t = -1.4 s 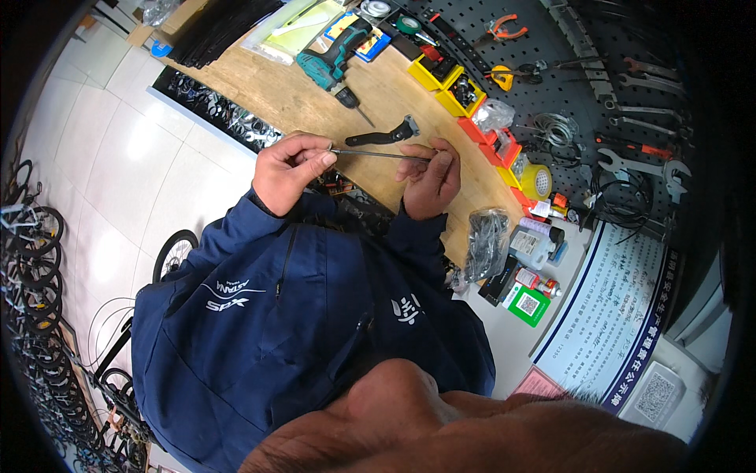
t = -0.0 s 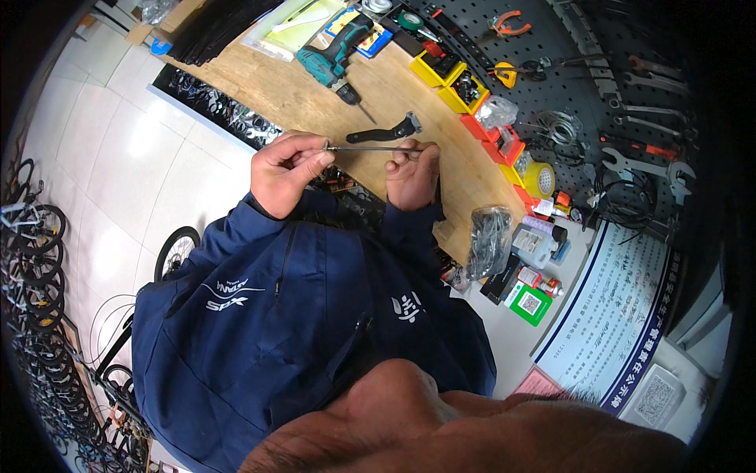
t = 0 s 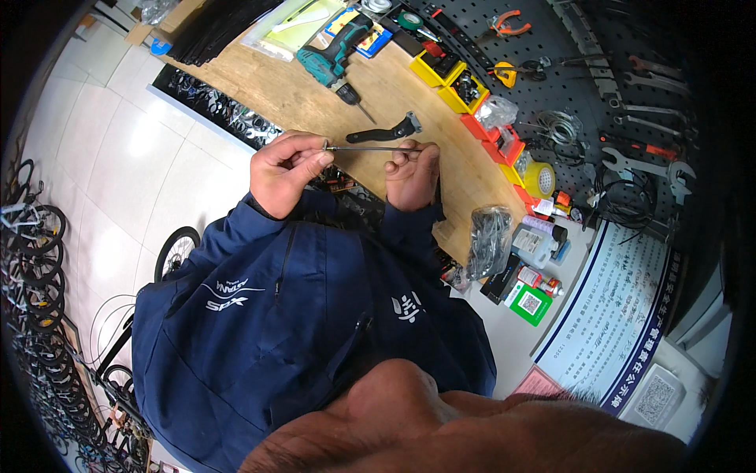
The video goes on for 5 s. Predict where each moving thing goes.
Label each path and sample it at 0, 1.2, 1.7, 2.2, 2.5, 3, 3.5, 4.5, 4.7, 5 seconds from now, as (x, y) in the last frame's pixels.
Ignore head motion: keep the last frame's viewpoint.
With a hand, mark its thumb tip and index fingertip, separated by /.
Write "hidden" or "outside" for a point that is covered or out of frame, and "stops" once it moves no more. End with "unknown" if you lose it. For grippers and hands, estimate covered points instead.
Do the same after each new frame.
long silver hex key: (376, 149) hidden (381, 143) (389, 149) (389, 162) (388, 157) (391, 147) (373, 163) stops
small silver nut plate: (325, 147) (345, 159) (328, 142) (327, 145) hidden hidden hidden hidden hidden hidden
small silver screw: (331, 148) hidden (335, 143) (335, 146) (343, 159) (338, 151) (337, 149) (347, 165) (349, 168) hidden
left hand: (328, 160)/(324, 142) (350, 173)/(335, 150) (328, 154)/(331, 134) (323, 148)/(334, 141) (326, 153)/(341, 153) (323, 149)/(337, 146) (320, 150)/(335, 145) (337, 161)/(344, 156) (336, 163)/(345, 162) (340, 164)/(347, 163)
right hand: (437, 153)/(417, 145) (357, 144)/(327, 150) (438, 153)/(422, 135) (454, 169)/(430, 146) (465, 172)/(433, 162) (411, 162)/(418, 151) (382, 150)/(393, 136) (353, 167)/(355, 162) stops

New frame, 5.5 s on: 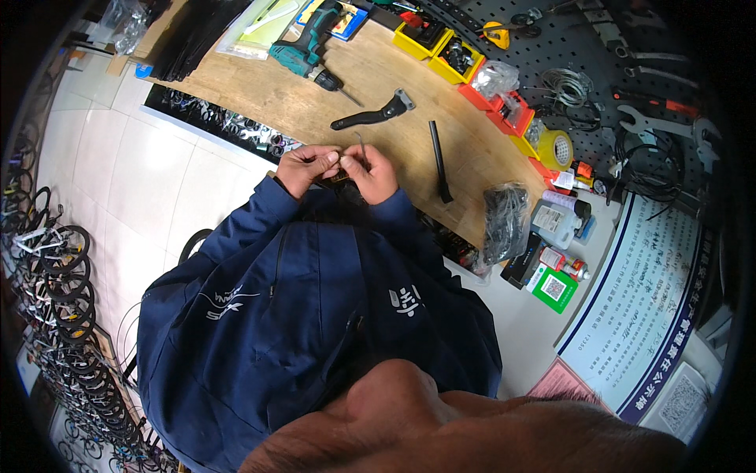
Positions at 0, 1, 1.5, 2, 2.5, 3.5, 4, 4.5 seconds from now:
long silver hex key: (363, 151) (385, 146) (399, 146) stops
black kickstand body with mounting bracket: (376, 115) (376, 115) (376, 115) (384, 115) (348, 111) (308, 100) stops
black kickstand extension leg: (439, 161) (439, 161) (440, 150) (413, 161) (367, 184) (325, 179) (316, 177) (306, 177)
left hand: (331, 156)/(338, 152) (316, 142)/(320, 141) (323, 125)/(332, 125) (369, 129)/(353, 125) (344, 125)/(339, 138) (307, 140)/(320, 133) (310, 136)/(319, 132) (311, 130)/(318, 124)
right hand: (347, 156)/(345, 161) (384, 145)/(388, 137) (427, 154)/(439, 145) (408, 171)/(414, 164) (381, 195)/(377, 190) (359, 185)/(357, 178) (351, 185)/(349, 177) (339, 183)/(339, 175)

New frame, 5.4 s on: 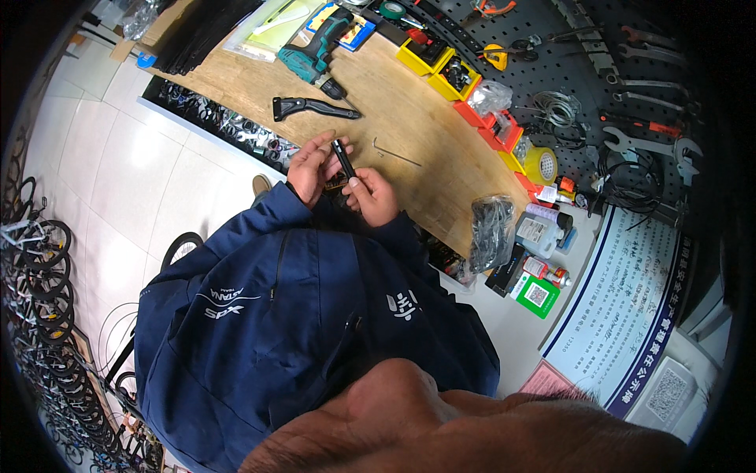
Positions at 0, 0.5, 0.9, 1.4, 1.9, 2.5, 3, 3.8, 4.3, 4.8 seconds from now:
black kickstand body with mounting bracket: (314, 106) (314, 106) (307, 107) (377, 115) (372, 123) (367, 124) (362, 128) (325, 115) (320, 112) (331, 114)
black kickstand extension leg: (350, 171) (318, 158) (275, 171) (287, 193) (297, 198) (294, 203) (295, 202) (278, 199) (280, 200) (298, 196)
small silver nut plate: (337, 143) (291, 117) (286, 119) (315, 149) hidden hidden hidden hidden hidden hidden
left hand: (325, 148)/(337, 138) (297, 123)/(310, 120) (283, 127)/(298, 121) (307, 161)/(322, 158) (324, 168)/(336, 170) (326, 169)/(335, 176) (324, 170)/(336, 173) (300, 159)/(314, 156) (300, 155)/(313, 149) (316, 155)/(326, 160)
right hand: (353, 181)/(349, 177) (362, 134)/(363, 128) (331, 122)/(336, 112) (369, 135)/(363, 127) (362, 132)/(360, 126) (350, 143)/(348, 136) (345, 149)/(344, 141) (420, 139)/(418, 133) (381, 157)/(384, 152) (326, 148)/(324, 139)

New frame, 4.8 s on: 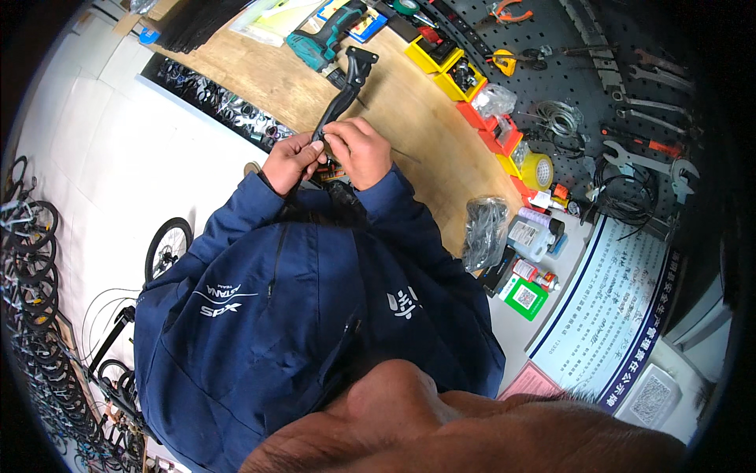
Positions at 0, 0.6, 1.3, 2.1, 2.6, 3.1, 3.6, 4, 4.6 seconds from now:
long silver hex key: (402, 153) (385, 144) (384, 119) (376, 144) (377, 138) (371, 117) (351, 124) (347, 127) (334, 146)
black kickstand body with mounting bracket: (341, 102) (336, 96) (345, 84) (352, 87) (357, 80) (337, 56) (319, 59) (343, 75) (329, 68)
black kickstand extension leg: (298, 183) (295, 184) (297, 177) (301, 184) (304, 182) (300, 128) (285, 126) (295, 136) (271, 135)
small silver screw: hidden hidden (331, 125) hidden hidden (324, 104) (309, 100) hidden hidden
left hand: (320, 143)/(329, 149) (315, 143)/(328, 140) (321, 132)/(333, 132) (326, 137)/(336, 141) (332, 135)/(342, 129) (321, 120)/(317, 101) (303, 115)/(296, 91) (311, 128)/(306, 99) (295, 127)/(295, 101)
right hand: (332, 136)/(331, 127) (395, 139)/(395, 128) (373, 122)/(370, 112) (341, 124)/(358, 118) (346, 127)/(358, 119) (364, 115)/(414, 94) (398, 127)/(384, 120) (382, 119)/(360, 121) (366, 161)/(347, 163)

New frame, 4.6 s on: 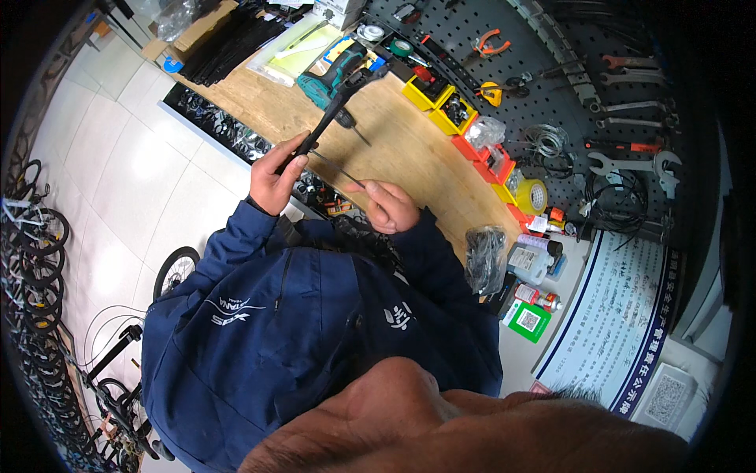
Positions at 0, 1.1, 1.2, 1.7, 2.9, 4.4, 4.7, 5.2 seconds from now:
long silver hex key: (339, 170) (337, 176) (336, 173) (333, 184) hidden (336, 188) stops
black kickstand body with mounting bracket: (334, 106) (328, 111) (328, 112) (335, 124) (381, 187) (352, 144) (355, 152) (352, 153)
black kickstand extension leg: (285, 164) (281, 165) (285, 166) (287, 172) (292, 192) stops
left hand: (306, 158)/(306, 134) (298, 162)/(301, 141) (301, 162)/(303, 144) (304, 170)/(306, 150) (331, 203)/(338, 163) (315, 189)/(318, 168) (313, 192)/(315, 170) (311, 194)/(313, 172)
right hand: (368, 189)/(351, 192) (351, 193)/(338, 190) (347, 197)/(349, 174) (347, 194)/(347, 190) (354, 192)/(349, 187) (350, 192)/(347, 191) (346, 199)/(337, 206) (342, 200)/(338, 207)

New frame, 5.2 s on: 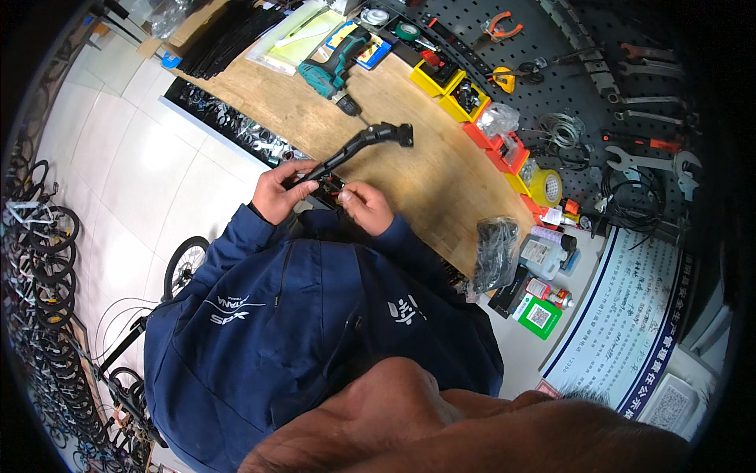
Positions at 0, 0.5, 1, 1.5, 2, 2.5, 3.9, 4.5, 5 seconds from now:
long silver hex key: (335, 183) (330, 184) (329, 185) (325, 183) (317, 186) hidden hidden hidden hidden
black kickstand body with mounting bracket: (356, 143) (347, 138) (347, 144) (334, 138) (328, 138) (240, 128) (250, 167) (257, 172) (263, 181)
black kickstand extension leg: (295, 181) (292, 182) (291, 183) (287, 183) (281, 184) (226, 201) (210, 194) (217, 193) (217, 199)
left hand: (314, 187)/(316, 164) (312, 182)/(313, 163) (310, 184)/(311, 163) (305, 184)/(304, 164) (300, 183)/(300, 166) (227, 178)/(231, 169) (221, 197)/(221, 191) (228, 194)/(228, 188) (229, 201)/(231, 193)
right hand: (346, 192)/(343, 199) (344, 193)/(341, 193) (343, 193)/(335, 194) (340, 187)/(336, 186) (331, 195)/(332, 199) (354, 220)/(355, 212) (325, 259)/(329, 257) (350, 263)/(355, 261) (387, 272)/(391, 269)

